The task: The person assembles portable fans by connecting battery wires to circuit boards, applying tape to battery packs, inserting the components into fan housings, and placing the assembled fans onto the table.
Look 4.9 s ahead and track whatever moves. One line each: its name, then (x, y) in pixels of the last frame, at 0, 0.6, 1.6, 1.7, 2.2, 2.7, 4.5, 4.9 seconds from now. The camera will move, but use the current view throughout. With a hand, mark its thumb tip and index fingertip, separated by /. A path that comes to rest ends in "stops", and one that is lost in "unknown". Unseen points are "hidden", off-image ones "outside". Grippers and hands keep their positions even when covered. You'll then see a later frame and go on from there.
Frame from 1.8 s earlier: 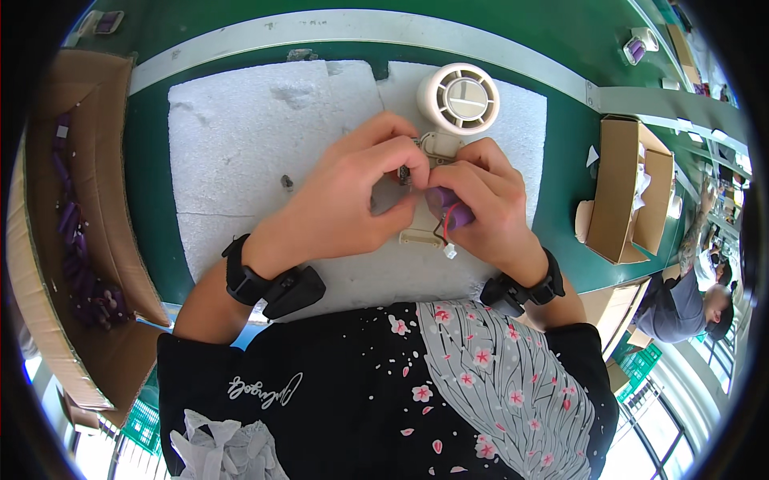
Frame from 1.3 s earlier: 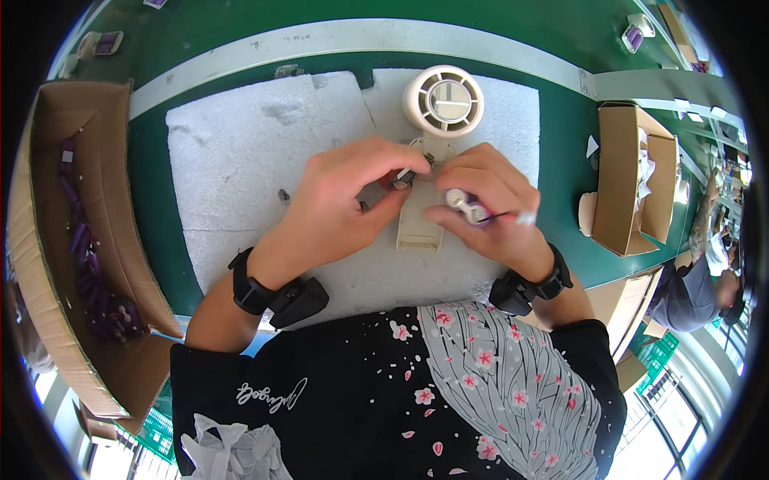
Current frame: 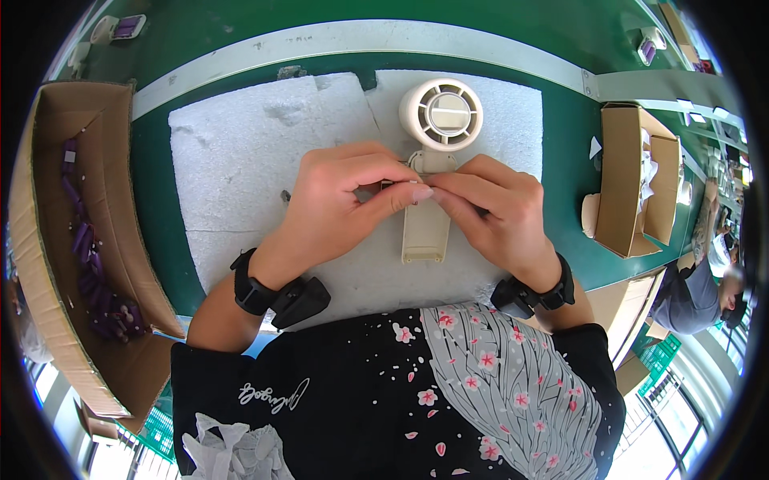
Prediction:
small green circuit board: (402, 182) (401, 176) (405, 171) (406, 170) (420, 175) (425, 174) (436, 174) (437, 172)
purple battery pack: (481, 211) (482, 213) (482, 209) (482, 209) (478, 219) (477, 207) (472, 196) (472, 196)
left hand: (404, 197)/(410, 184) (394, 205)/(410, 165) (394, 205)/(403, 163) (395, 204)/(406, 164) (393, 197)/(427, 158) (394, 193)/(433, 158) (403, 190)/(422, 171) (405, 188)/(421, 170)
right hand: (440, 192)/(437, 180) (436, 203)/(430, 189) (440, 198)/(435, 186) (439, 198)/(434, 186) (436, 209)/(436, 199) (438, 198)/(446, 161) (429, 195)/(432, 153) (429, 194)/(432, 153)

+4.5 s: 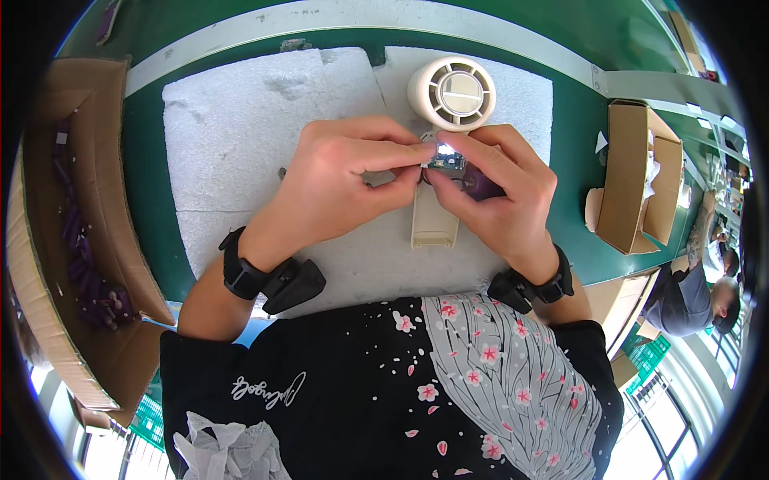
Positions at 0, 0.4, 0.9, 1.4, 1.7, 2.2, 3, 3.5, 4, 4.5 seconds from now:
small green circuit board: (445, 157) (445, 155) (442, 150) (441, 154) (436, 159) (432, 161) (430, 160) (429, 162) stops
purple battery pack: (481, 182) (480, 182) (491, 179) (492, 181) (491, 185) (490, 192) (487, 196) (485, 196) (479, 186) (473, 205)
left hand: (409, 172)/(430, 153) (411, 170)/(430, 152) (415, 177)/(435, 136) (414, 179)/(443, 136) (407, 178)/(442, 136) (411, 176)/(443, 137) (408, 177)/(435, 140) (407, 177)/(435, 143) (404, 175)/(444, 154) (394, 176)/(433, 157)
right hand: (435, 179)/(442, 134) (435, 178)/(442, 135) (445, 164)/(449, 143) (452, 165)/(455, 146) (451, 170)/(449, 147) (451, 172)/(443, 149) (449, 174)/(451, 156) (449, 173)/(451, 155) (444, 170)/(454, 155) (448, 232)/(442, 161)

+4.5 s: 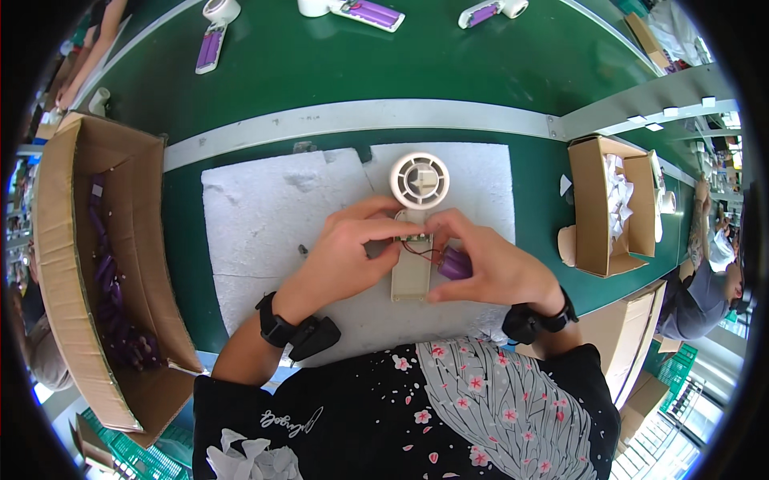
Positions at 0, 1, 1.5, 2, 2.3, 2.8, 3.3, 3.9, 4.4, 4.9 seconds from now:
white portable fan housing: (415, 218) (398, 196) (401, 198) (409, 199) (410, 197) (406, 197) (394, 198) stops
small green circuit board: (415, 236) (394, 214) (391, 213) (386, 214) (384, 212) (393, 212) (392, 213) (399, 213) (403, 213) (406, 213)
purple battery pack: (454, 263) (441, 227) (438, 227) (431, 226) (432, 225) (451, 227) (448, 254) (452, 259) (412, 264) (399, 256)
white tape backing paper: hidden (452, 225) (449, 226) (443, 223) (444, 220) (631, 206) hidden hidden hidden hidden
left hand: (389, 247)/(417, 228) (377, 230)/(396, 206) (375, 229)/(392, 203) (369, 228)/(386, 203) (367, 227)/(385, 201) (373, 227)/(389, 203) (370, 227)/(392, 203) (386, 230)/(398, 204) (386, 232)/(400, 204) (378, 230)/(404, 204)
right hand: (436, 287)/(424, 231) (456, 243)/(458, 234) (459, 243)/(464, 238) (453, 252)/(458, 245) (454, 237)/(462, 234) (635, 205)/(638, 200) (446, 260)/(424, 213) (467, 309)/(423, 215) (421, 305)/(404, 235) (412, 296)/(406, 253)

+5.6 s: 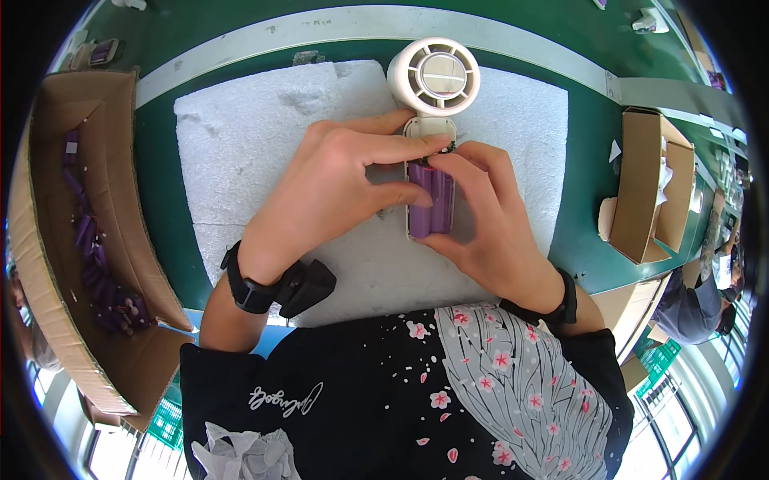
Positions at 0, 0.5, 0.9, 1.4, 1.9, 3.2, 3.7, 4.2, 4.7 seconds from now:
purple battery pack: (430, 199) (420, 220) (645, 6) stops
white portable fan housing: (129, 4) (129, 4) (129, 4) (129, 4) outside (455, 160) (452, 158) (463, 146) (463, 146)
purple battery pack: hidden hidden hidden hidden hidden hidden (85, 194) (511, 203) (534, 143)
left hand: (409, 197)/(442, 141) (417, 194)/(444, 140) (400, 120)/(402, 63) outside outside (107, 187)/(92, 194) (98, 196)/(90, 196) (461, 239)/(481, 168) (446, 198)/(473, 133)
right hand: (428, 233)/(432, 169) (437, 229)/(430, 177) (488, 102)/(498, 65) (478, 131)/(482, 111) (475, 130)/(477, 116) (474, 131)/(490, 73) (470, 137)/(484, 75) (509, 198)/(490, 149) (526, 131)/(533, 116)

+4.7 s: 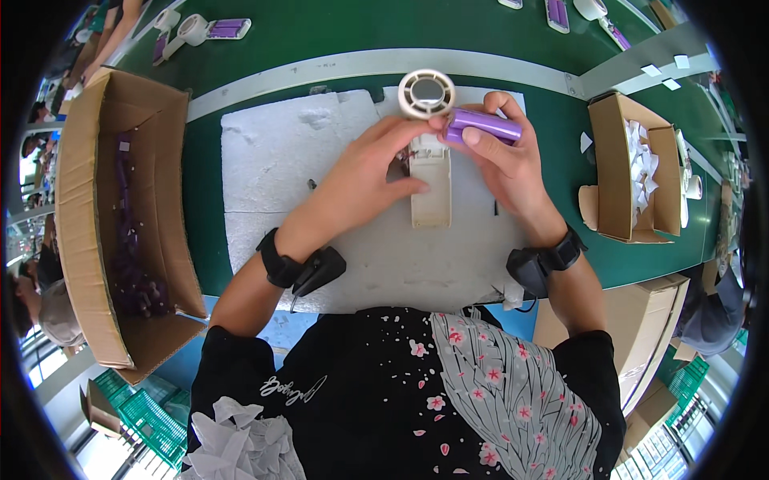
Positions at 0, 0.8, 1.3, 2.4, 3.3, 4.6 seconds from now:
small green circuit board: (404, 157) (408, 166) (409, 163) (408, 172) (410, 159) (401, 155)
purple battery pack: (483, 130) (499, 136) (454, 175) (446, 190) (470, 211) (469, 188)
left hand: (424, 191)/(436, 133) (408, 176)/(418, 159) (405, 176)/(416, 148) (402, 184)/(417, 166) (408, 187)/(415, 166) (392, 175)/(405, 146)
right hand: (471, 120)/(480, 110) (474, 147)/(500, 122) (448, 174)/(444, 154) (433, 187)/(429, 166) (443, 207)/(445, 203) (432, 180)/(424, 169)

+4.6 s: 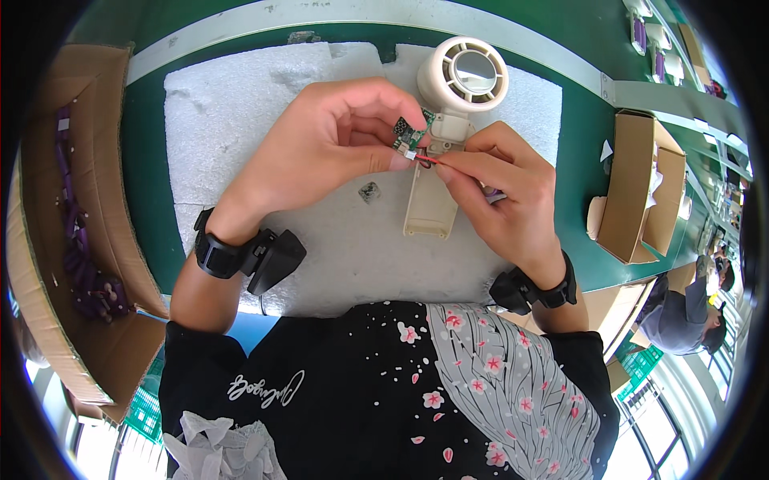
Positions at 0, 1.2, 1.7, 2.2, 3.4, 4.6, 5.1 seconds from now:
small green circuit board: (411, 134) (434, 141) (439, 147) (450, 146) (454, 140) (448, 150) (439, 148)
purple battery pack: (493, 192) (484, 209) (486, 194) (491, 184) (505, 181) (498, 184) (499, 184)
left hand: (399, 163)/(422, 128) (398, 161)/(443, 125) (397, 160)/(445, 130) (404, 157)/(435, 133) (425, 168)/(451, 124) unknown
right hand: (447, 173)/(440, 158) (440, 185)/(448, 182) (449, 166)/(450, 142) (440, 166)/(452, 123) (460, 155)/(465, 125) (464, 162)/(459, 138) (461, 156)/(463, 136)

